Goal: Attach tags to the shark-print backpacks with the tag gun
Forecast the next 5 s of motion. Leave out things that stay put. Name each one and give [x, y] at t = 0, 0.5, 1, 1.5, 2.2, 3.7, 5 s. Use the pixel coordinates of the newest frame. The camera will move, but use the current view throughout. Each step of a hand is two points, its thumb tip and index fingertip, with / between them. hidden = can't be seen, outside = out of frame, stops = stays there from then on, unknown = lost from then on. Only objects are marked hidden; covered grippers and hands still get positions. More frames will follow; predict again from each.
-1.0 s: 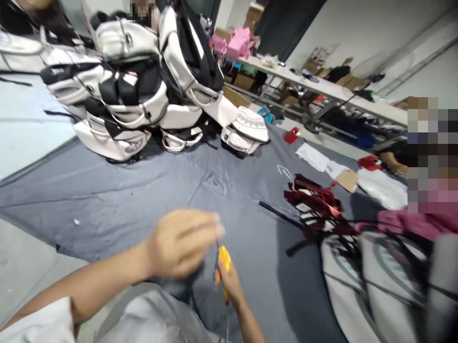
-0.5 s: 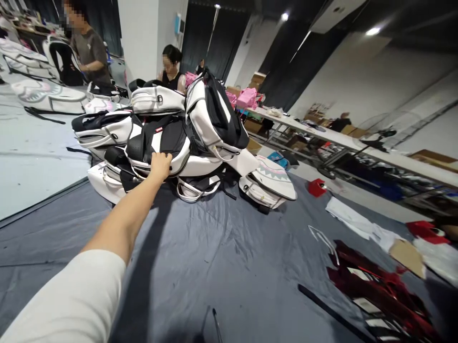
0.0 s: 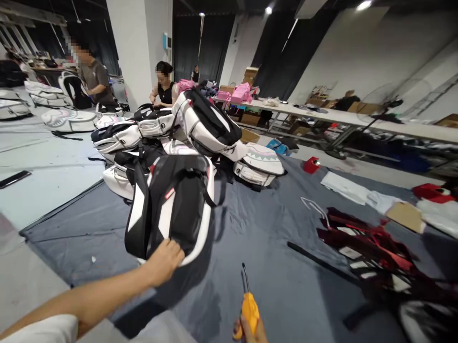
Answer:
white shark-print backpack with black back: [172, 207] [229, 316] outside [204, 314] [215, 306] [252, 328] [255, 313]
yellow gun tool with metal nozzle: hidden outside outside [236, 292] [290, 308] outside outside
left hand: [176, 256]/[181, 256] [189, 297]/[183, 266] [173, 309]/[178, 310] [159, 277]/[165, 284] [196, 312]/[205, 286] [190, 297]/[189, 292] [207, 281]/[219, 292]

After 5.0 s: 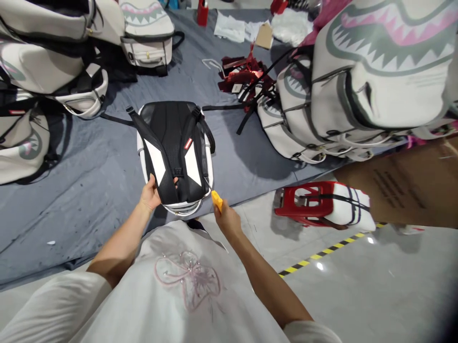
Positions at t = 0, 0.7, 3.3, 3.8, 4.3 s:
white shark-print backpack with black back: [175, 155] [171, 157] [207, 170] [190, 168] [185, 169]
yellow gun tool with metal nozzle: [217, 200] [204, 228] hidden hidden [215, 191]
left hand: [152, 172]/[166, 172] [175, 193]/[168, 179] [222, 165]/[210, 165] [212, 169]/[202, 174] [207, 163]/[198, 173]
right hand: [213, 205]/[217, 204] [206, 232]/[209, 227] unknown

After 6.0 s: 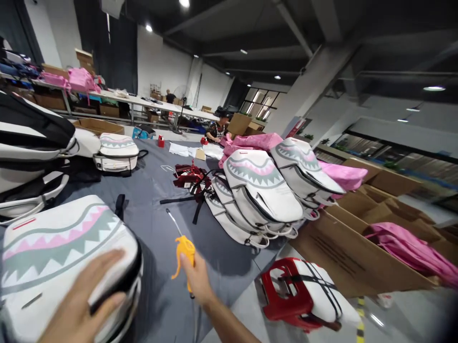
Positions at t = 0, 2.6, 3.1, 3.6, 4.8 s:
white shark-print backpack with black back: [70, 267] hidden hidden [115, 249] [115, 249]
yellow gun tool with metal nozzle: [185, 253] [155, 224] stops
large bunch of red hang tags: [190, 176] [189, 143] [228, 167] [270, 194] [273, 193]
right hand: [181, 252]/[178, 251] [209, 124]/[209, 125] unknown

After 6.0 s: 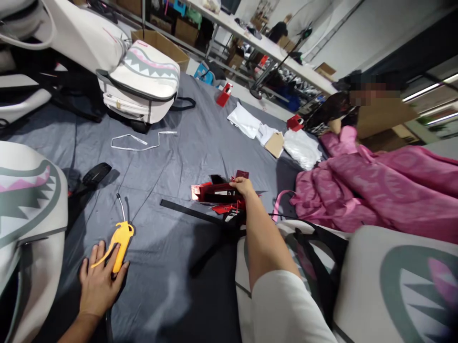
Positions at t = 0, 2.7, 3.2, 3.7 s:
yellow gun tool with metal nozzle: [121, 241] hidden outside hidden

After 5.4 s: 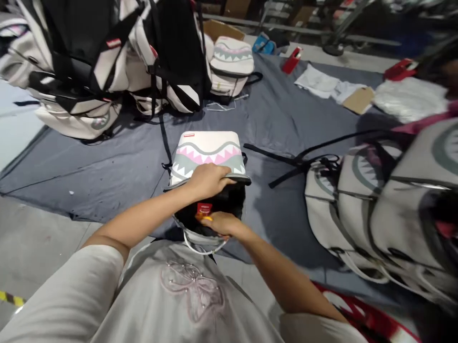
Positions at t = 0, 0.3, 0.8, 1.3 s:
white shark-print backpack with black back: [208, 183] [204, 184] [214, 186] [216, 191]
yellow gun tool with metal nozzle: hidden [226, 243] [234, 226] [211, 205]
left hand: [234, 183]/[227, 180] [239, 188]/[250, 181] [242, 190]/[244, 191] [243, 174]/[250, 171]

